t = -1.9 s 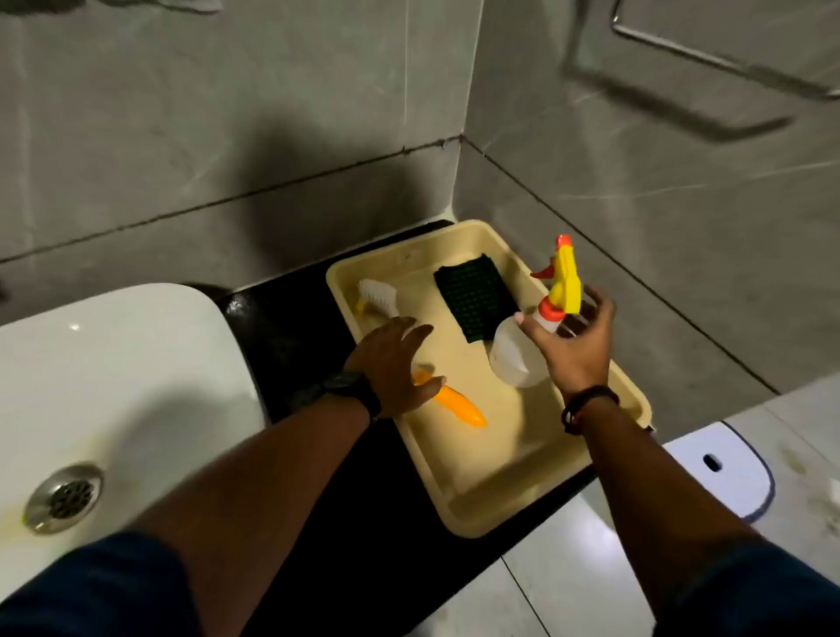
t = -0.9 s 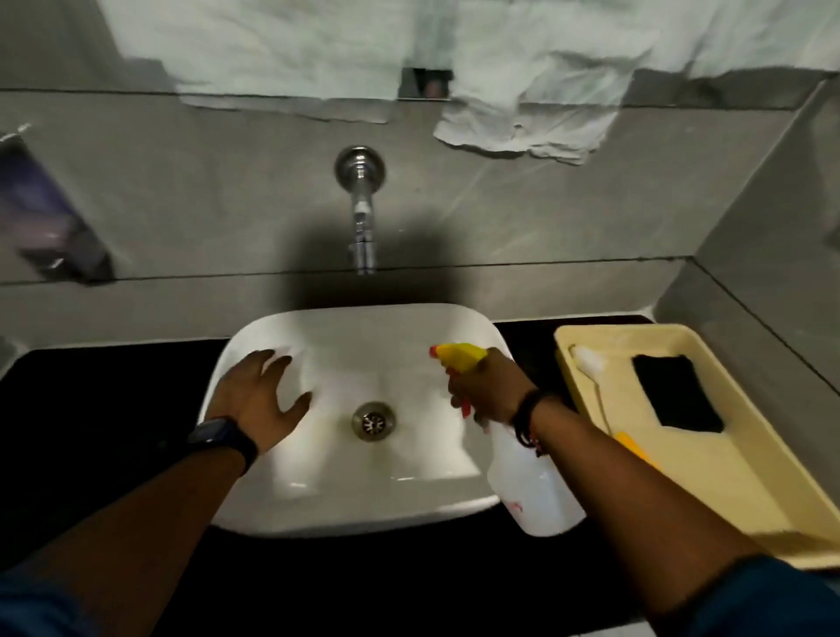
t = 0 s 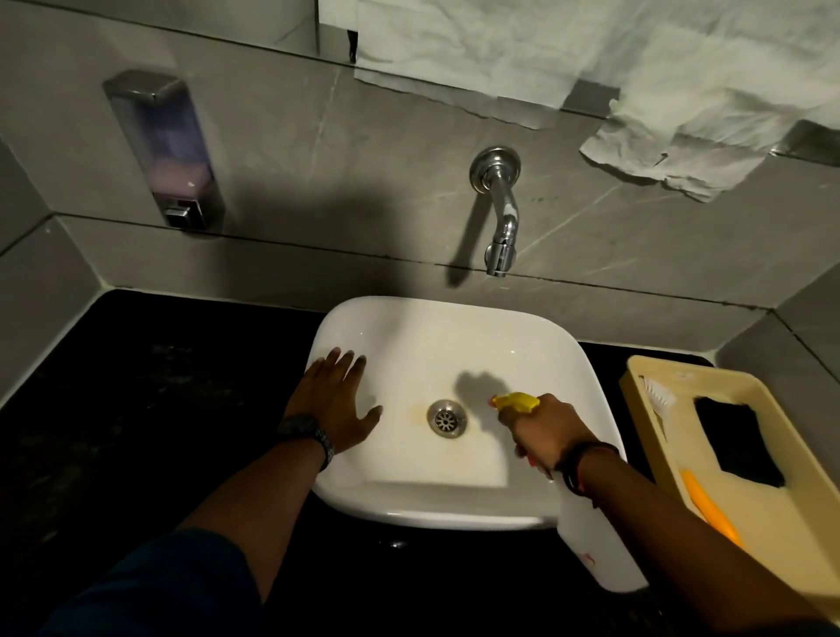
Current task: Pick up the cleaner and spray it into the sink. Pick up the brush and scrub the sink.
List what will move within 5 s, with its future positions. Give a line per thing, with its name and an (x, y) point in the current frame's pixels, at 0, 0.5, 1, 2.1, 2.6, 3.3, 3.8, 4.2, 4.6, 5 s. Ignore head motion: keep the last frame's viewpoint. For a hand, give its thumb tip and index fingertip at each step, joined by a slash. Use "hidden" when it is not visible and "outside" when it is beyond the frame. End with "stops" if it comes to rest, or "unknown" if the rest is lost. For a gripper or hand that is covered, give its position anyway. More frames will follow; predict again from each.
spray bottle with yellow trigger head: (577, 506) (570, 481) (765, 452) (785, 496) stops
white scrub brush with orange handle: (677, 460) (677, 460) (677, 460) (678, 462) (696, 394) (500, 388) (486, 400) (502, 411) (479, 436) (477, 402)
left hand: (379, 403)/(360, 351) (377, 402)/(358, 353) (592, 397)/(573, 365) (686, 445)/(678, 407) (563, 390)/(556, 343) (355, 386)/(333, 337) (360, 394)/(350, 345) stops
right hand: (499, 411)/(498, 420) (506, 382)/(515, 400) outside/(827, 378) (685, 485)/(699, 470) (689, 398)/(689, 428) (502, 391)/(525, 404) (489, 403)/(510, 417) (516, 410)/(541, 422) (488, 423)/(516, 440) (493, 401)/(515, 415)

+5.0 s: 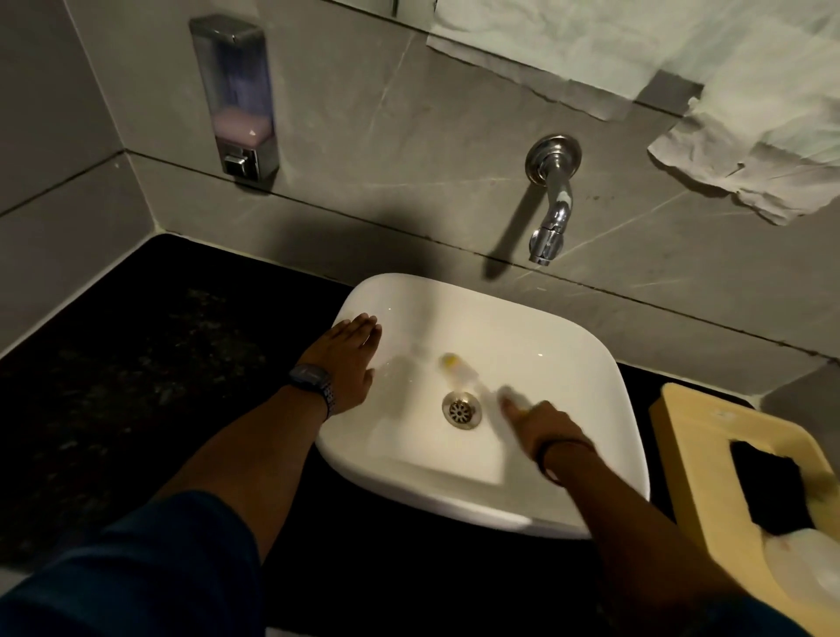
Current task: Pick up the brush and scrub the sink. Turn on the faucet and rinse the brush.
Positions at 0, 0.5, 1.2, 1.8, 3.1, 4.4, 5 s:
white scrub brush with orange handle: (496, 397) (503, 393) (472, 437) (575, 417) (546, 366) (595, 338) (592, 332)
chrome faucet knob: (545, 243) (545, 243) (545, 243) (545, 243) (545, 243) (555, 234) (559, 233)
left hand: (375, 365)/(379, 318) (370, 364)/(383, 321) (371, 366)/(383, 322) (368, 366)/(383, 323) (470, 263)/(476, 273) (563, 245)/(555, 236) (566, 245)/(553, 236)
right hand: (514, 396)/(535, 418) (504, 393)/(529, 416) (489, 427)/(517, 444) (568, 423)/(597, 457) (563, 358)/(616, 390) (621, 331)/(675, 378) (619, 336)/(672, 381)

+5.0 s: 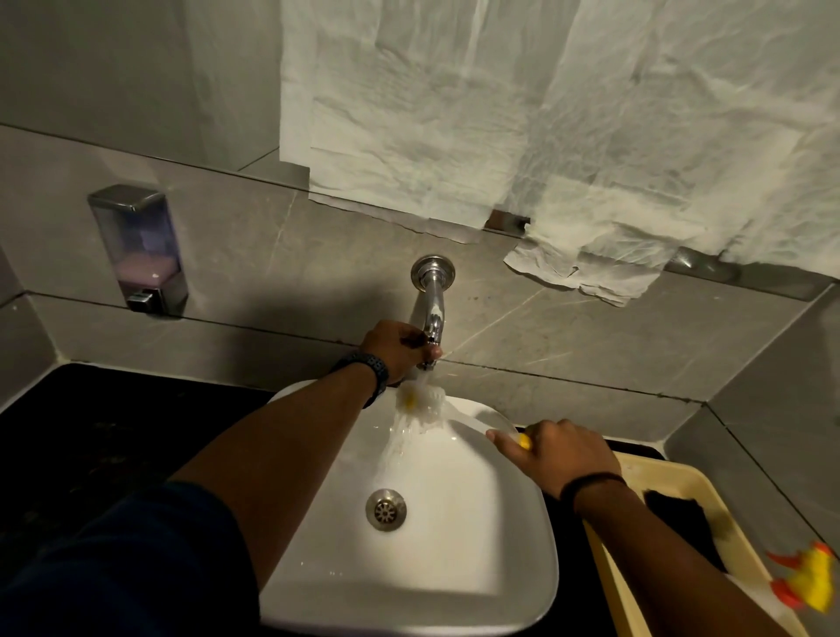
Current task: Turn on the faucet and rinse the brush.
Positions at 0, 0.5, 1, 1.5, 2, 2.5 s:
white scrub brush with orange handle: (478, 424) (486, 437) (480, 441) (501, 457) (502, 462) (579, 437)
left hand: (443, 352)/(434, 343) (443, 354)/(433, 342) (446, 354)/(431, 299) (441, 349)/(434, 295) (440, 349)/(432, 298) (504, 395)/(511, 346)
right hand: (490, 432)/(542, 465) (491, 427)/(534, 479) (490, 449)/(532, 479) (508, 469)/(553, 490) (508, 475)/(564, 494) (583, 460)/(606, 491)

